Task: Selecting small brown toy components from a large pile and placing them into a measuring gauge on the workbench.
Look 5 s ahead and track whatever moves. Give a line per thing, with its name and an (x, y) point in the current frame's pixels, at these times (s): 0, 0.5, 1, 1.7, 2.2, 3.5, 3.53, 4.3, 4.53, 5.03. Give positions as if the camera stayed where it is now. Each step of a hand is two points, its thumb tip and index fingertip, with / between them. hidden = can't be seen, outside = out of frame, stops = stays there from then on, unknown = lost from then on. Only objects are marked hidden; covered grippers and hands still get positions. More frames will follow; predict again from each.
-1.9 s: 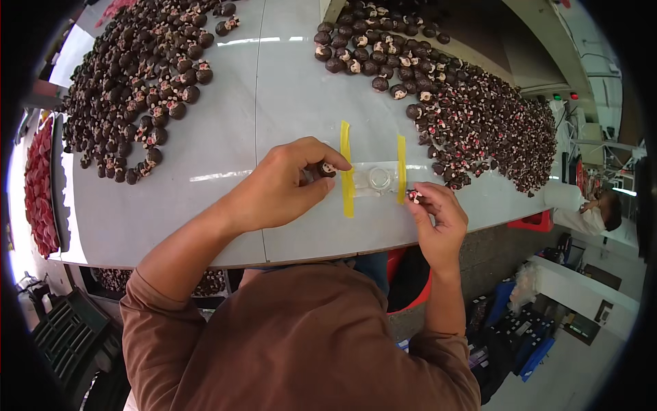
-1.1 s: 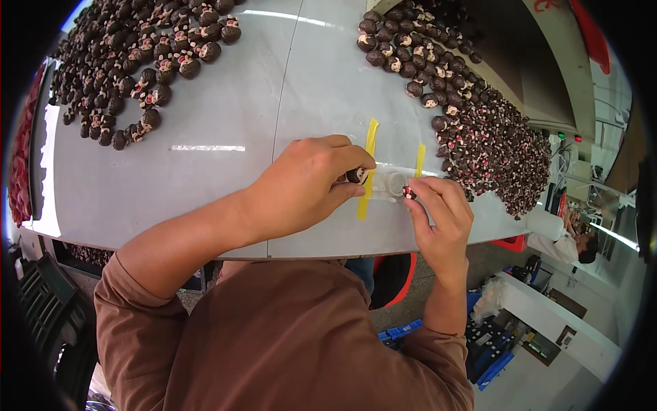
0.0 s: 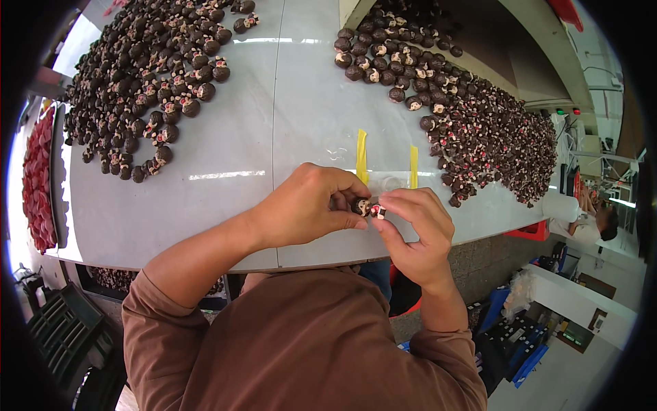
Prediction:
brown doll head: (360, 207) (358, 210) (346, 217) (243, 118) (230, 106) stops
small brown and pink doll body: (378, 211) (372, 214) (349, 205) (246, 111) hidden (218, 101) stops
brown doll head: hidden hidden hidden hidden hidden (344, 182) (343, 183) (354, 191) stops
small brown and pink doll body: hidden hidden hidden (448, 198) (442, 205) (432, 202) (431, 202) (411, 197) stops
left hand: (360, 225)/(362, 196) (358, 226)/(360, 198) (355, 223)/(346, 197) (265, 123)/(232, 119) (273, 103)/(243, 75) (347, 198)/(353, 174) (344, 198)/(351, 175) (354, 206)/(361, 184) stops
right hand: (378, 217)/(384, 200) (372, 221)/(377, 203) (410, 209)/(427, 194) (448, 203)/(460, 198) (434, 208)/(446, 208) (425, 205)/(431, 192) (424, 204)/(431, 191) (415, 202)/(415, 185) (414, 200)/(411, 183) (412, 201)/(406, 181)

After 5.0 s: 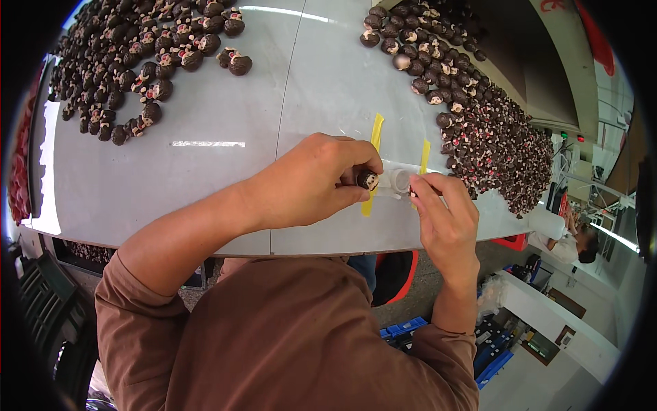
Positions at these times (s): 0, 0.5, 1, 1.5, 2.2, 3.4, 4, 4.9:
brown doll head: (368, 180) (375, 195) (374, 195) (370, 212) (308, 94) hidden (263, 53) (263, 53)
small brown and pink doll body: (414, 192) (396, 204) (391, 206) (382, 206) (295, 80) hidden (258, 40) (258, 40)
brown doll head: hidden hidden hidden hidden hidden hidden (391, 65) (350, 154)
small brown and pink doll body: hidden hidden hidden (458, 200) (458, 200) (446, 205) (435, 201) (421, 195)
left hand: (359, 196)/(372, 169) (368, 209)/(371, 183) (363, 213)/(370, 186) (364, 231)/(378, 196) (303, 98)/(282, 79) (344, 63)/(355, 27) (382, 69)/(388, 60) (348, 171)/(356, 144)
right hand: (417, 197)/(417, 176) (392, 209)/(403, 192) (387, 211)/(396, 193) (381, 213)/(403, 191) (450, 210)/(459, 203) (425, 203)/(435, 194) (418, 203)/(429, 188) (421, 201)/(425, 185)

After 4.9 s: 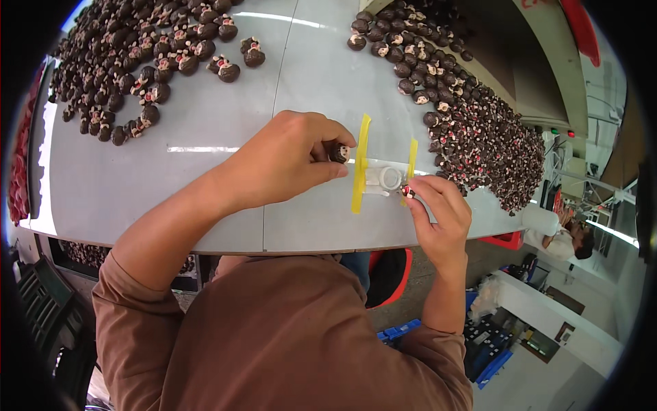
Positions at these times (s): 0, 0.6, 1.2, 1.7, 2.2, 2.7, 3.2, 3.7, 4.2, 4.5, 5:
brown doll head: (339, 153) (344, 162) (350, 181) (353, 196) (352, 195) (342, 209) (275, 82) (261, 62) (270, 65) stops
small brown and pink doll body: (409, 191) (399, 186) (405, 199) (374, 201) (369, 202) (349, 195) (270, 68) (262, 50) (270, 52) stops
brown doll head: (356, 42) (356, 42) (356, 42) (356, 42) (356, 42) (356, 42) (356, 42) (356, 42) (353, 43) (347, 62) (346, 156)
small brown and pink doll body: hidden hidden hidden hidden hidden hidden hidden hidden (434, 199) (438, 204) (417, 198)
left hand: (337, 169)/(345, 143) (342, 175)/(353, 151) (346, 198)/(351, 170) (344, 211)/(355, 187) (345, 212)/(354, 189) (346, 226)/(355, 191) (281, 85)/(259, 64) (270, 66)/(250, 34) (354, 57)/(341, 31) (339, 69)/(343, 46) (343, 172)/(355, 149)
right hand: (410, 198)/(413, 182) (407, 193)/(405, 175) (406, 204)/(409, 186) (372, 209)/(381, 192) (370, 208)/(376, 193) (395, 209)/(410, 197) (443, 187)/(455, 177) (431, 198)/(442, 192) (426, 201)/(438, 194) (430, 206)/(439, 197) (409, 207)/(417, 187)

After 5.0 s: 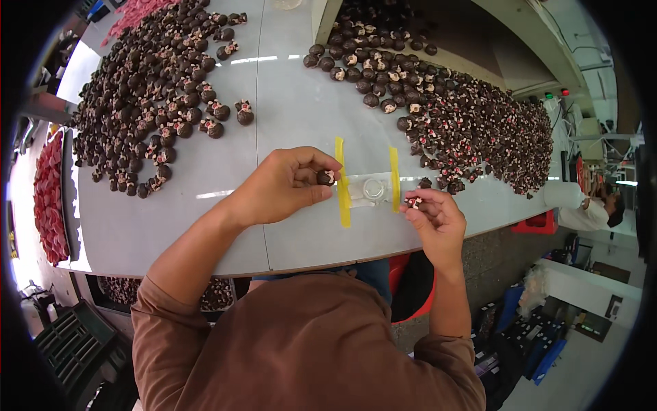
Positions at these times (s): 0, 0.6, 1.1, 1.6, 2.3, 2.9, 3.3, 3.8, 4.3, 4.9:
brown doll head: (325, 178) (325, 189) (330, 193) (331, 194) (336, 208) (339, 210) (331, 226) (314, 206) (297, 153) hidden
small brown and pink doll body: (414, 202) (392, 197) (388, 195) (390, 197) (356, 212) (354, 215) (334, 214) (309, 195) (293, 144) hidden
left hand: (329, 192)/(337, 169) (333, 205)/(340, 181) (335, 206)/(340, 184) (334, 209)/(339, 185) (342, 226)/(341, 201) (345, 227)/(345, 199) (341, 230)/(330, 206) (324, 209)/(304, 194) (306, 148)/(284, 141) (246, 65)/(210, 68)
right hand: (407, 212)/(412, 191) (399, 202)/(394, 185) (396, 200)/(387, 182) (398, 202)/(389, 183) (359, 218)/(360, 200) (357, 221)/(359, 202) (392, 216)/(405, 199) (443, 203)/(445, 195) (425, 176)/(435, 191) (415, 183)/(429, 178)

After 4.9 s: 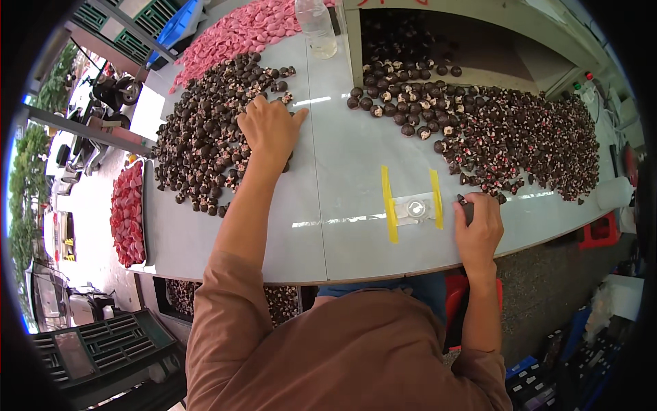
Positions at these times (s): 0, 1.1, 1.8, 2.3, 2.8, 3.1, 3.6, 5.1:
brown doll head: hidden (371, 181) (389, 215) (391, 221) (390, 221) (395, 223) (399, 230) (363, 220)
small brown and pink doll body: (462, 199) (462, 209) (442, 218) (436, 214) (429, 215) (434, 219) (409, 230) (357, 211)
left hand: (304, 112)/(274, 116) (370, 190)/(374, 172) (386, 227)/(393, 209) (388, 231)/(395, 214) (388, 233)/(394, 214) (391, 237)/(396, 220) (393, 244)/(400, 226) (373, 222)/(350, 212)
right hand: (461, 203)/(472, 197) (458, 216)/(465, 202) (446, 223)/(443, 207) (442, 219)/(436, 205) (438, 219)/(429, 204) (441, 224)/(434, 208) (413, 236)/(412, 220) (513, 215)/(514, 212)

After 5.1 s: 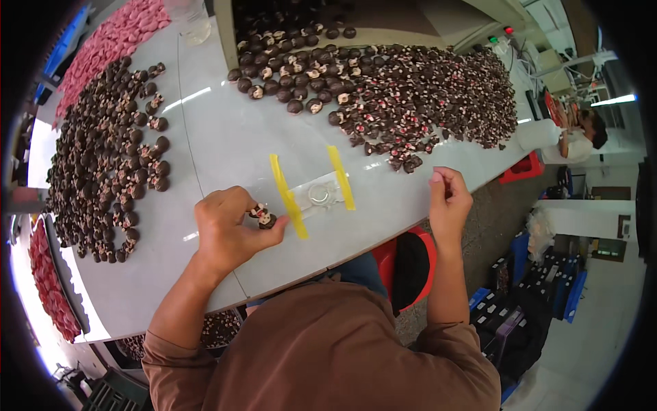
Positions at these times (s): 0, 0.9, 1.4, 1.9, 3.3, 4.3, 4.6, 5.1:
brown doll head: hidden hidden hidden (276, 161) (291, 212) (294, 215) (301, 218) (304, 226)
small brown and pink doll body: hidden (402, 167) (393, 183) (395, 187) (356, 193) (343, 196) (347, 205) (319, 225)
left hand: (279, 219)/(250, 216) (104, 147)/(80, 152) (308, 109)/(282, 97) (286, 164)/(280, 152) (294, 225)/(292, 203) (295, 230)/(295, 209) (300, 234)/(300, 211) (307, 240)/(304, 221)
right hand: (436, 175)/(436, 171) (403, 172)/(409, 166) (398, 193)/(400, 179) (397, 192)/(398, 180) (363, 197)/(352, 181) (355, 197)/(337, 183) (355, 210)/(341, 192) (324, 230)/(319, 213)

